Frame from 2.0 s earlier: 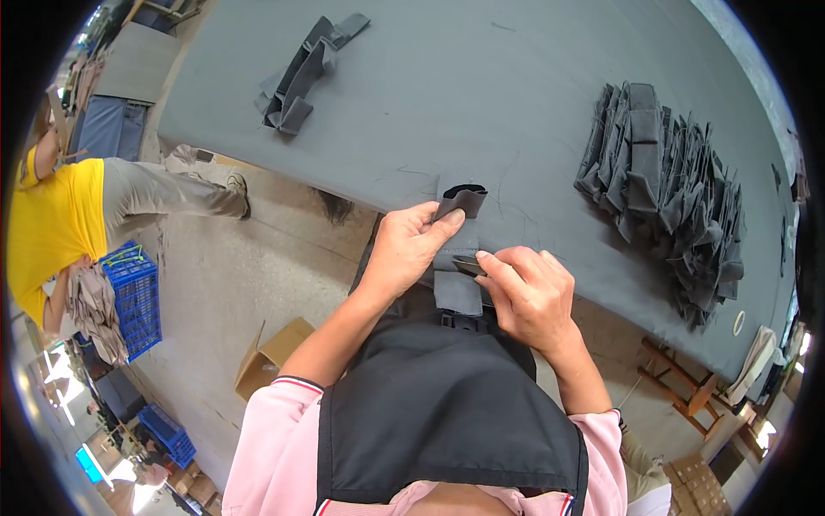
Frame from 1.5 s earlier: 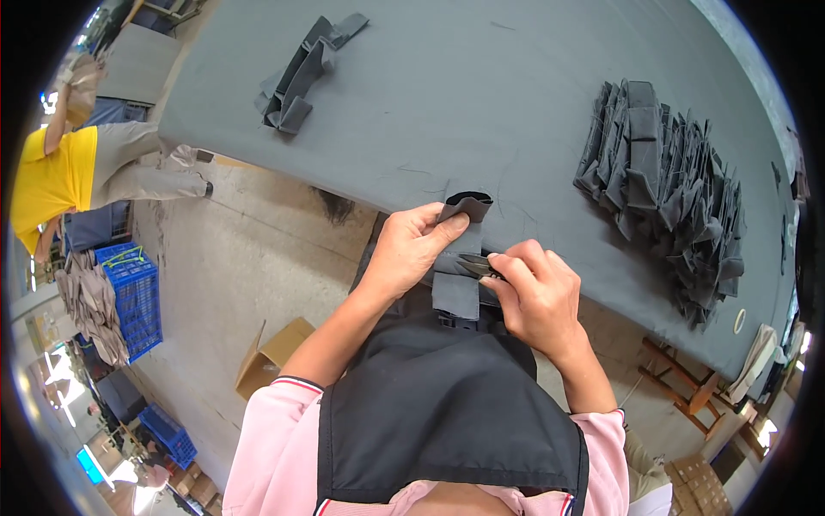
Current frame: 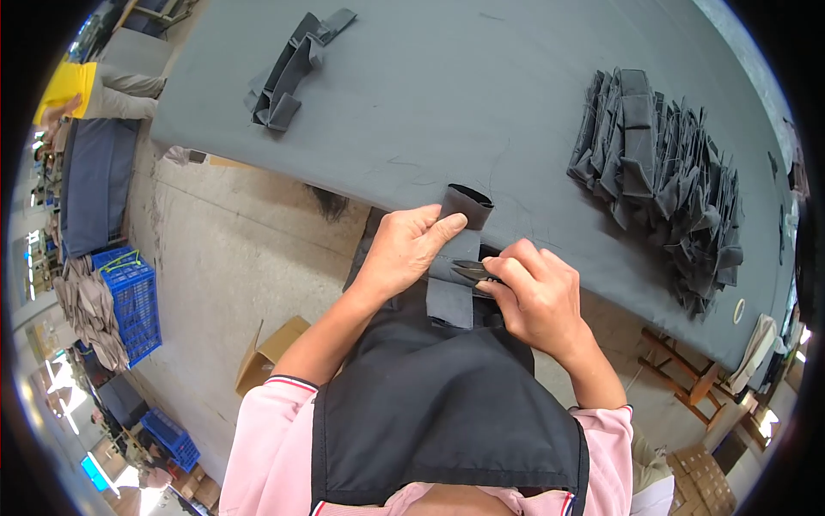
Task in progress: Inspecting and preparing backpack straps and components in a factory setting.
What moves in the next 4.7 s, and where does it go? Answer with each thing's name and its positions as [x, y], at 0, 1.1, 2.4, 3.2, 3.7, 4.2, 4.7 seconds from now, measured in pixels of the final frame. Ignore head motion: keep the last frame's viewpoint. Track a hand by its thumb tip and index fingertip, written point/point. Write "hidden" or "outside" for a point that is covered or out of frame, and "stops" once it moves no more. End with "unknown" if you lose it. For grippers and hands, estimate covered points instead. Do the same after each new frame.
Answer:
gray fabric strap with loops: [456, 255] [461, 256] [343, 49] stops
gray fabric strap with loops: [635, 130] [635, 130] [635, 130] [635, 111] [479, 172] [468, 180] [448, 223]
thread snips with orange cord: [480, 271] [478, 273] [615, 186] [635, 135] [534, 187] [492, 187] [497, 187]
left hand: [458, 214]/[430, 241] [459, 216]/[429, 245] [271, 105]/[277, 67] [419, 169]/[429, 145] [494, 201]/[473, 133] [445, 201]/[455, 149] [436, 180]/[452, 198]
right hand: [490, 283]/[497, 266] [475, 285]/[494, 269] [606, 171]/[605, 156] [635, 143]/[648, 141] [504, 182]/[496, 180] [472, 191]/[487, 152] [484, 212]/[472, 198]

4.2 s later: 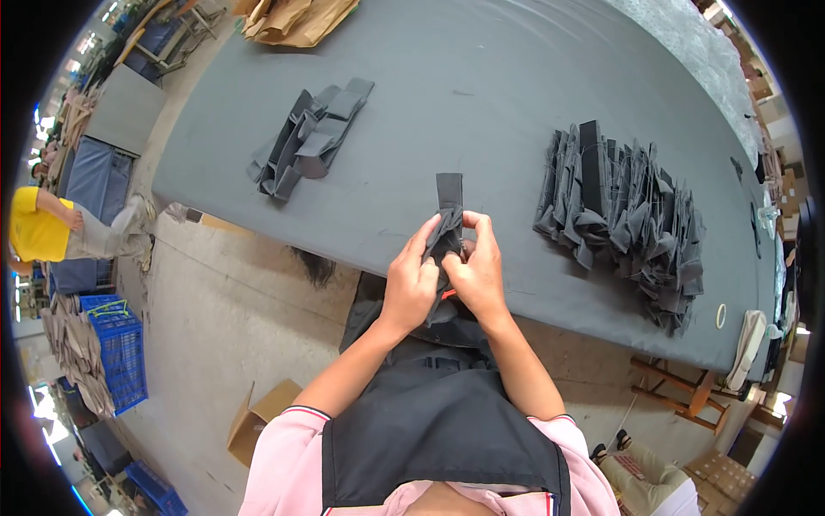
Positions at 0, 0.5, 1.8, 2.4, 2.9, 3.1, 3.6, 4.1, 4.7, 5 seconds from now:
gray fabric strap with loops: [446, 245] [432, 283] [425, 289] [420, 304] [414, 321] [416, 322] [428, 297] [387, 281] [351, 284] [348, 303]
thread snips with orange cord: [467, 249] [470, 249] [451, 286] [447, 290] [438, 309] [440, 309] [461, 285] [407, 308] [398, 304] [377, 312]
left hand: [428, 265]/[433, 219] [419, 248]/[433, 262] [414, 238]/[405, 269] [417, 245]/[422, 277] [427, 260]/[430, 291] [431, 262]/[432, 293] [425, 251]/[427, 269] [362, 260]/[363, 256] [345, 305]/[323, 279] [352, 308]/[331, 270]
right hand: [450, 254]/[460, 219] [461, 271]/[450, 260] [457, 295]/[459, 273] [462, 295]/[458, 280] [463, 310]/[447, 298] [459, 314]/[448, 301] [462, 289]/[457, 277] [393, 312]/[384, 296] [375, 304]/[378, 303] [374, 312]/[366, 299]

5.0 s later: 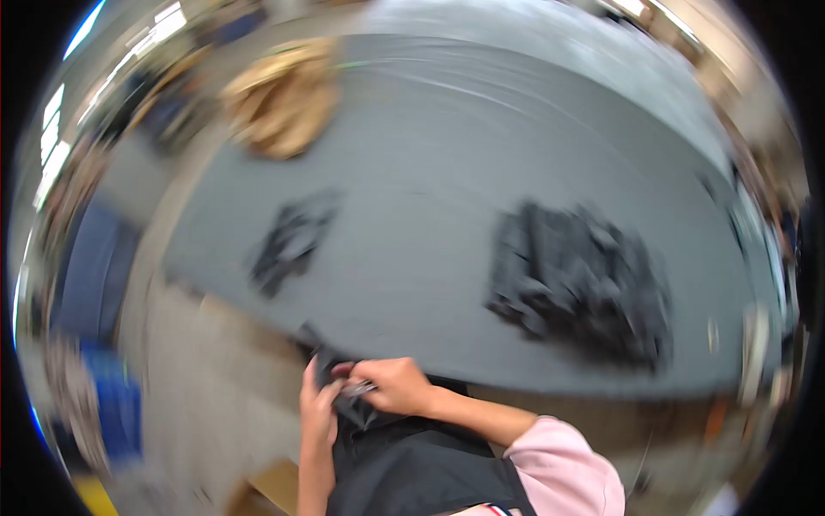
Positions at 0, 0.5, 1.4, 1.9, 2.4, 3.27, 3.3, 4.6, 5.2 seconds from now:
gray fabric strap with loops: [338, 381] [394, 341] [378, 355] [401, 338] [352, 356] [350, 350] [350, 350] [359, 361] [347, 359]
thread snips with orange cord: [361, 387] [404, 361] [401, 360] [428, 362] [387, 336] [378, 376] [377, 377] [382, 367] [381, 390]
left hand: [340, 384]/[324, 352] [395, 364]/[403, 335] [395, 371]/[390, 354] [412, 350]/[403, 341] [360, 379]/[356, 352] [359, 375]/[342, 350] [359, 375]/[341, 350] [362, 373]/[366, 342] [332, 353]/[372, 340]
right hand: [358, 387]/[351, 376] [413, 371]/[412, 356] [390, 359]/[381, 355] [419, 355]/[414, 352] [366, 344]/[360, 341] [384, 384]/[377, 365] [385, 385]/[376, 366] [381, 379]/[384, 363] [380, 398]/[379, 381]

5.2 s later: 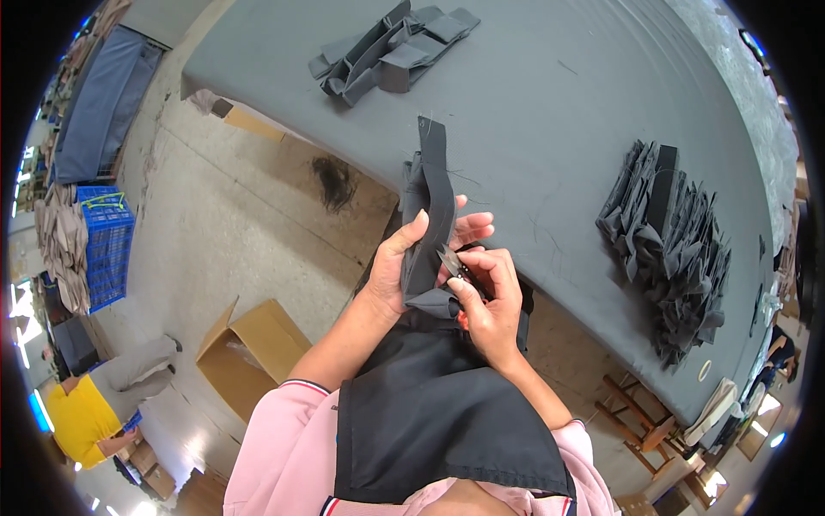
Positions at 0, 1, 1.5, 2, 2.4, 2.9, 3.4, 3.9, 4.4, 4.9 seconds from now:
gray fabric strap with loops: [429, 217] [417, 226] [419, 213] [430, 219] [430, 220] [436, 226] [444, 226] [446, 227] [447, 228] [445, 243]
thread snips with orange cord: [460, 270] [428, 292] [455, 279] [475, 266] [480, 274] [475, 273] [469, 283] [467, 283] [490, 268] [482, 270]
left hand: [415, 204]/[466, 199] [395, 192]/[462, 186] [394, 200]/[456, 187] [403, 206]/[462, 195] [407, 209]/[464, 203] [408, 216]/[469, 212] [423, 222]/[479, 217] unknown
right hand: [453, 280]/[462, 258] [429, 302]/[431, 285] [458, 287]/[463, 270] [469, 272]/[478, 256] [479, 280]/[489, 266] [477, 281]/[487, 265] [471, 292]/[478, 272] [469, 290]/[479, 278] [464, 270]/[469, 271] [469, 280]/[484, 257]

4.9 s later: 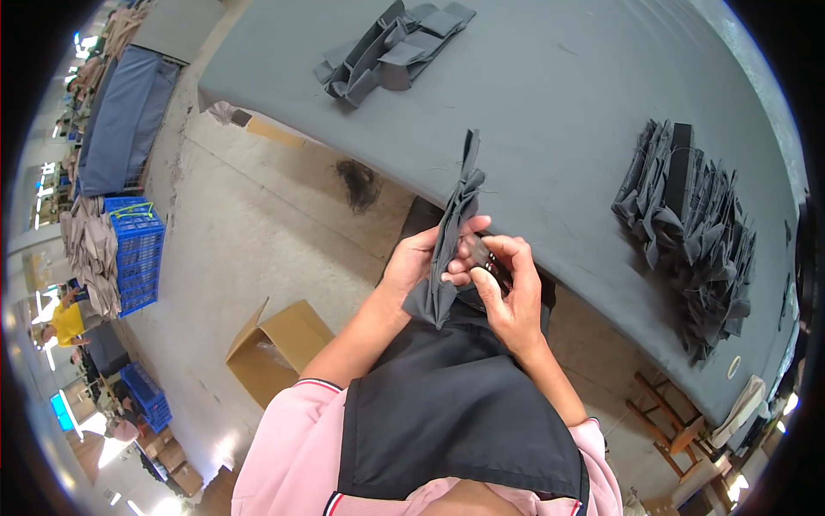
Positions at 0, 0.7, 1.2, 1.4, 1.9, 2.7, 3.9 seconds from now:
gray fabric strap with loops: [451, 232] [457, 231] [454, 230] [463, 218] [457, 244] [468, 254] [480, 283]
thread snips with orange cord: [486, 257] [453, 277] [452, 278] [481, 274] [516, 265] [526, 255] [544, 231]
left hand: [447, 220]/[484, 220] [449, 230]/[491, 231] [449, 227]/[492, 225] [444, 218]/[469, 220] [458, 222]/[470, 199] [475, 243]/[480, 218] [492, 248]/[504, 238]
right hand: [473, 268]/[488, 244] [455, 285]/[459, 265] [453, 288]/[460, 271] [456, 277]/[481, 241] [505, 275]/[522, 251] [521, 258]/[531, 244] [524, 234]/[540, 209]

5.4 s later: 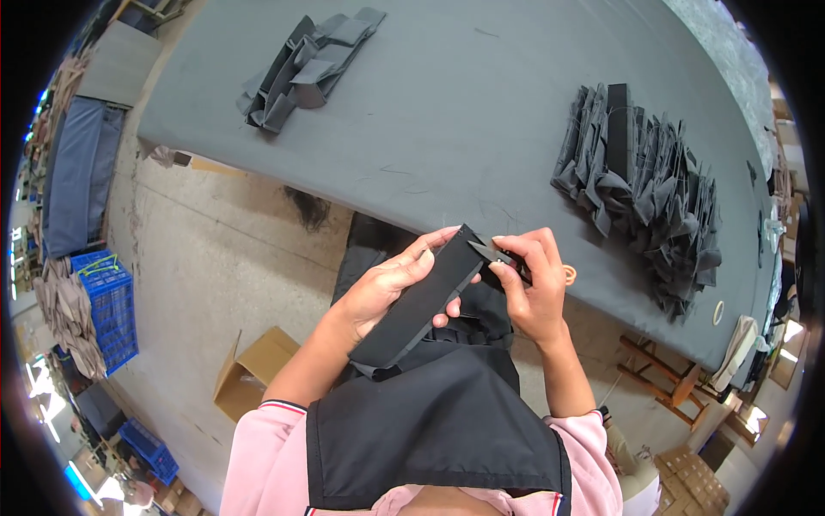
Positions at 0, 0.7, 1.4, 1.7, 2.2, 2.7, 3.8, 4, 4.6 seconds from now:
gray fabric strap with loops: [419, 302] [411, 311] [395, 323] [397, 322] [418, 295] [438, 260] [454, 261] [493, 294] [569, 363]
thread snips with orange cord: [495, 255] [489, 264] [486, 287] [485, 291] [511, 282] [543, 256] [497, 278] [525, 302] [579, 381]
left hand: [430, 247]/[459, 233] [438, 262]/[465, 255] [438, 286]/[462, 287] [438, 291]/[463, 293] [446, 281]/[461, 278] [455, 289]/[457, 262] [451, 286]/[467, 265] [475, 306]/[499, 293] [542, 374]/[573, 364]
right hand: [499, 261]/[505, 241] [498, 273]/[499, 254] [506, 295]/[499, 273] [500, 299]/[498, 284] [492, 293]/[509, 254] [515, 252]/[516, 241] [500, 279]/[498, 267] [526, 315]/[524, 302] [587, 376]/[584, 368]

